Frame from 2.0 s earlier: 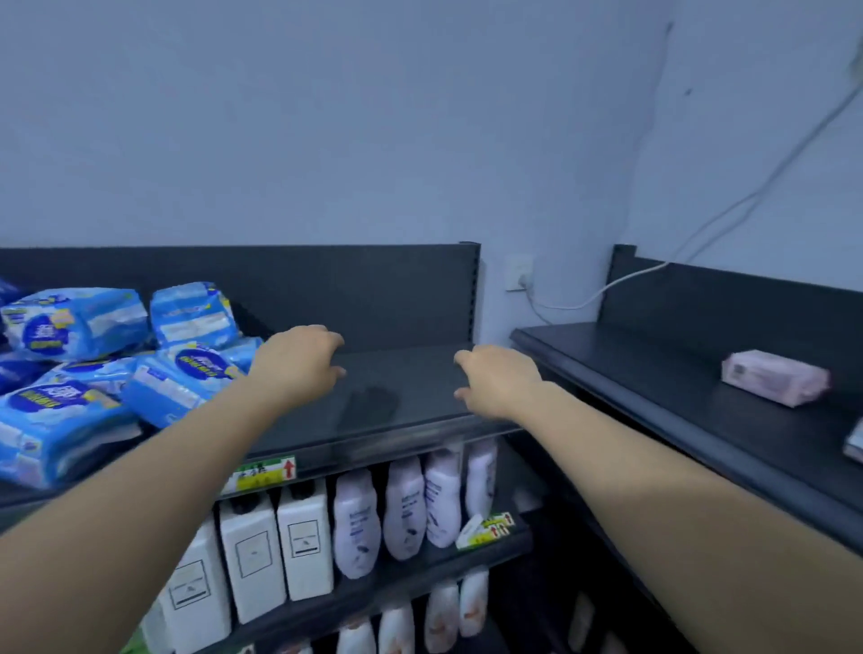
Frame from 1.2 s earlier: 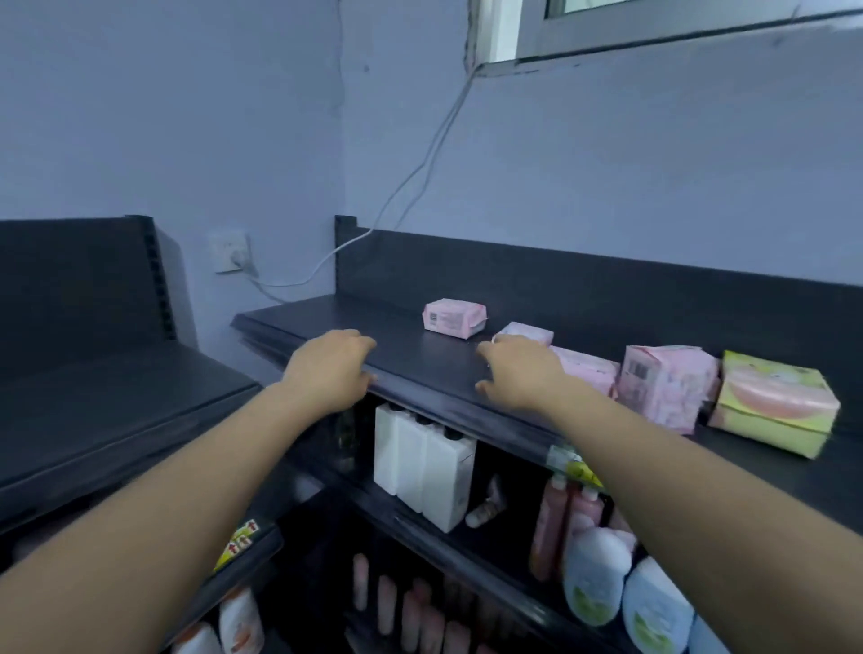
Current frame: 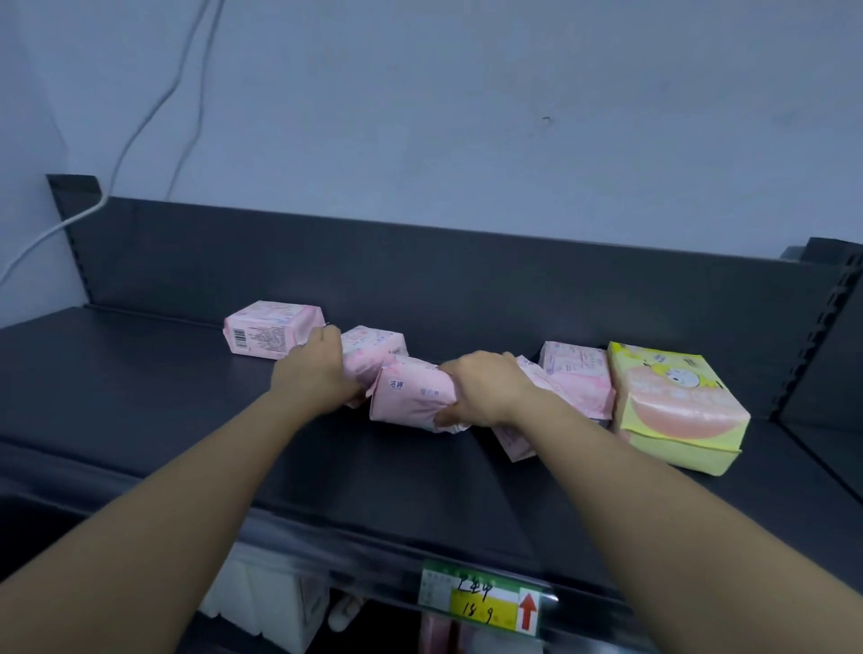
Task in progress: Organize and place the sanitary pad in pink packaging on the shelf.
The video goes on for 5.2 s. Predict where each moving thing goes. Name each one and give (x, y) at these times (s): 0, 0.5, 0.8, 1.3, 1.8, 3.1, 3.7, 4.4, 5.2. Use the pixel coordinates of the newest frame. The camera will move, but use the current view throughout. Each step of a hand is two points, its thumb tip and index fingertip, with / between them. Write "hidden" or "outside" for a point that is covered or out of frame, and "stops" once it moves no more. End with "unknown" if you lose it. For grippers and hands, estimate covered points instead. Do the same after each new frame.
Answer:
pink sanitary pad pack: (271, 329) (271, 329) (269, 316) (138, 351) hidden hidden hidden hidden hidden
pink sanitary pad pack: (369, 352) (338, 347) (339, 341) (249, 319) outside hidden hidden hidden hidden
pink sanitary pad pack: (415, 394) (395, 381) (390, 381) (353, 363) outside hidden hidden hidden hidden
pink sanitary pad pack: (531, 405) (537, 400) (536, 398) (482, 387) (187, 446) hidden hidden hidden hidden
left hand: (364, 386)/(336, 356) (332, 375)/(311, 321) (326, 372)/(306, 347) (248, 350)/(233, 342) outside unknown
right hand: (435, 420)/(447, 391) (408, 403)/(419, 370) (402, 405)/(410, 361) (373, 353)/(385, 358) outside/(62, 348) unknown

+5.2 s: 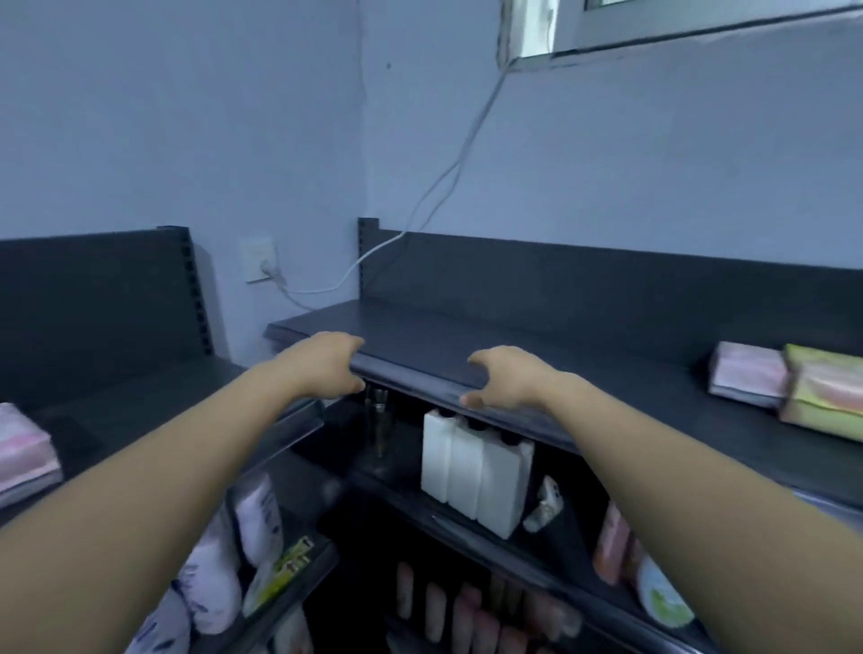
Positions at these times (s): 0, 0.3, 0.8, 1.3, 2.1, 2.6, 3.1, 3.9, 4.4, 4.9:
pink sanitary pad pack: (748, 373) (748, 373) (748, 373) (764, 372) outside outside outside outside outside outside
left hand: (365, 380)/(360, 333) (536, 380)/(525, 331) (727, 409)/(706, 378) (756, 392)/(748, 372) outside outside outside outside outside outside
right hand: (458, 398)/(470, 357) (636, 409)/(642, 370) (861, 448)/(859, 410) outside outside outside outside outside outside outside

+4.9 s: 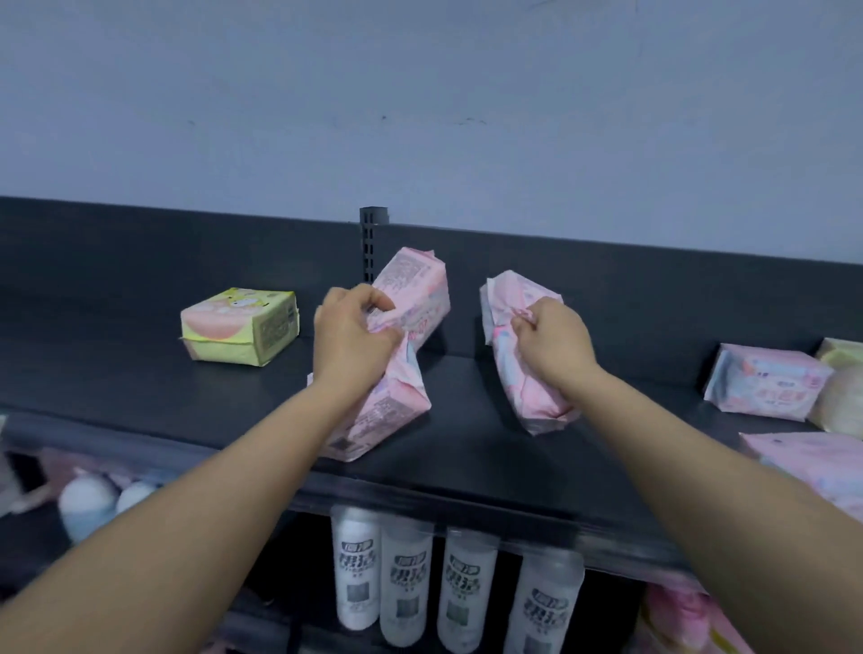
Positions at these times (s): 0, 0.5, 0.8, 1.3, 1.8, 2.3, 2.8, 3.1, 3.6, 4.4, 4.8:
pink sanitary pad pack: (376, 407) (108, 447) outside hidden hidden hidden hidden hidden hidden hidden hidden
pink sanitary pad pack: (411, 293) (119, 276) outside hidden hidden hidden hidden hidden hidden hidden hidden
pink sanitary pad pack: (515, 299) (238, 260) outside outside hidden hidden hidden hidden hidden hidden hidden
pink sanitary pad pack: (531, 382) (272, 368) outside outside hidden hidden hidden hidden hidden hidden hidden
left hand: (393, 328)/(394, 311) (108, 326)/(71, 307) outside unknown
right hand: (522, 317)/(534, 337) (266, 281)/(274, 316) outside outside unknown

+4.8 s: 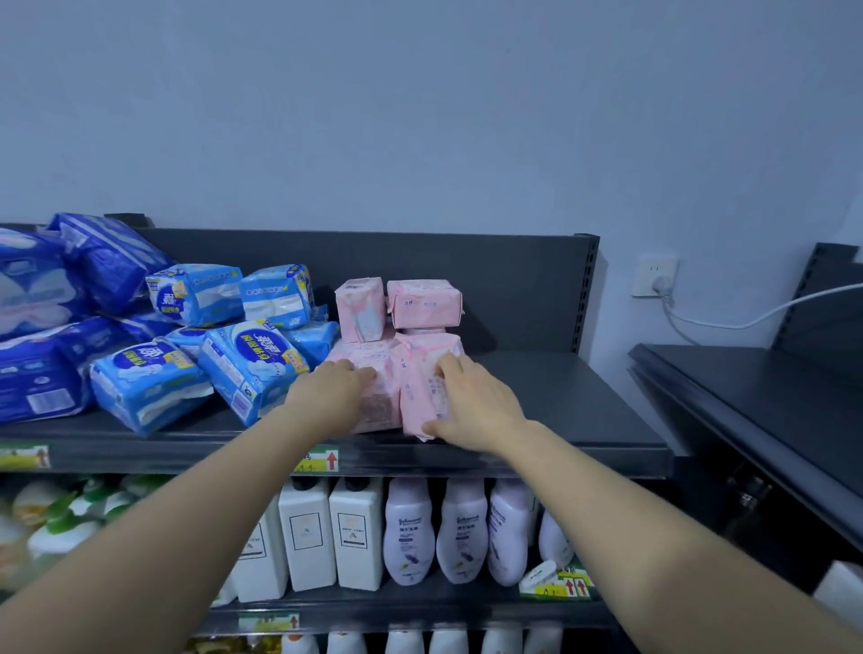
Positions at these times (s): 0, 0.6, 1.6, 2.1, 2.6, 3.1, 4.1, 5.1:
pink sanitary pad pack: (364, 386) (347, 394) stops
left hand: (357, 401)/(371, 369) (344, 401)/(353, 364) (709, 608)/(701, 521) unknown
right hand: (425, 425)/(441, 375) (440, 452)/(452, 393) outside unknown

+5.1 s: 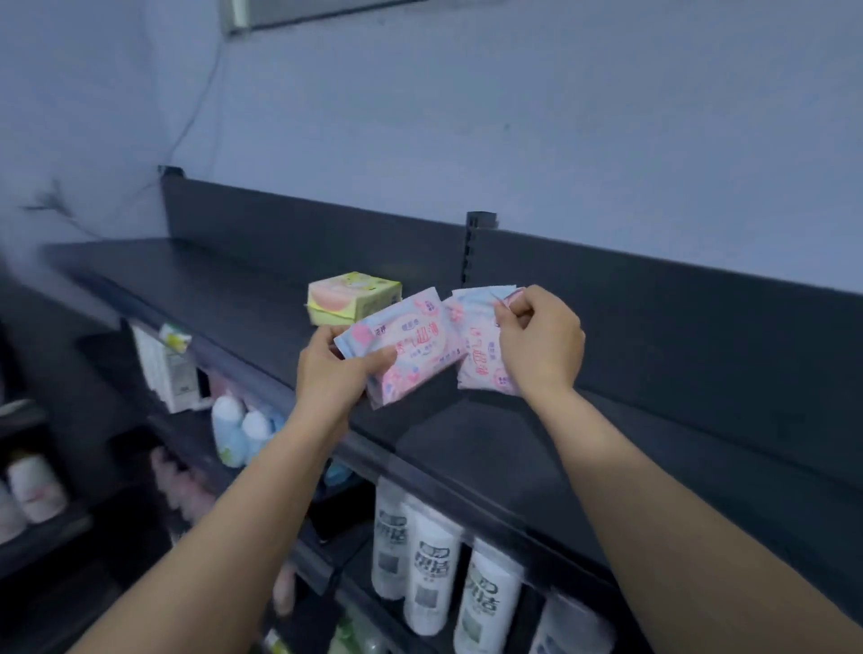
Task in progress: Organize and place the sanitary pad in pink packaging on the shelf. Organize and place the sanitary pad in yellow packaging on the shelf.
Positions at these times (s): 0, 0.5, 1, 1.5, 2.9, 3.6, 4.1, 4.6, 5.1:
pink and blue sanitary pad pack: (405, 345) outside outside outside outside stops
pink and blue sanitary pad pack: (485, 338) (90, 295) outside outside outside outside stops
yellow sanitary pad pack: (353, 298) (353, 298) (353, 298) (353, 298) (353, 298) (353, 298) (353, 298) (355, 306) (391, 323)
left hand: (394, 353)/(365, 336) outside outside outside outside outside (155, 255)/(159, 241) (293, 292)/(308, 271) (379, 292)/(385, 294)
right hand: (505, 303)/(510, 319) (128, 266)/(132, 279) outside outside outside (10, 234)/(35, 224) (197, 262)/(218, 250) (339, 305)/(345, 294) (420, 307)/(408, 305)

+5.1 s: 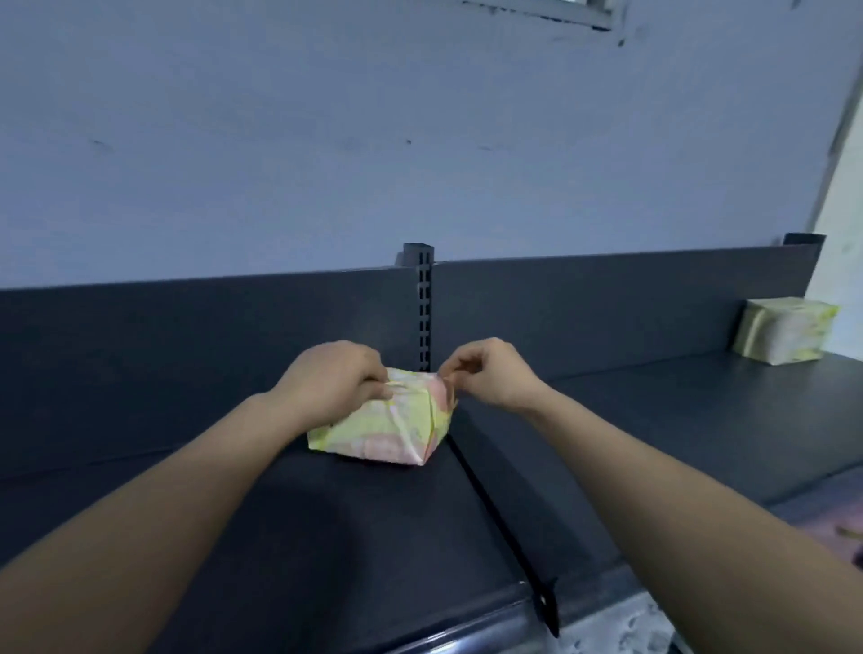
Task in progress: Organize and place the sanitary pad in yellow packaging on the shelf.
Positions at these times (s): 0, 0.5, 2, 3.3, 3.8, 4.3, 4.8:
yellow sanitary pad pack: (386, 419) (642, 373) (781, 340) hidden hidden hidden hidden
left hand: (396, 387)/(389, 387) (626, 315)/(604, 337) (720, 341)/(702, 330) unknown
right hand: (457, 379)/(441, 384) (677, 354)/(655, 352) (773, 291)/(789, 295) unknown

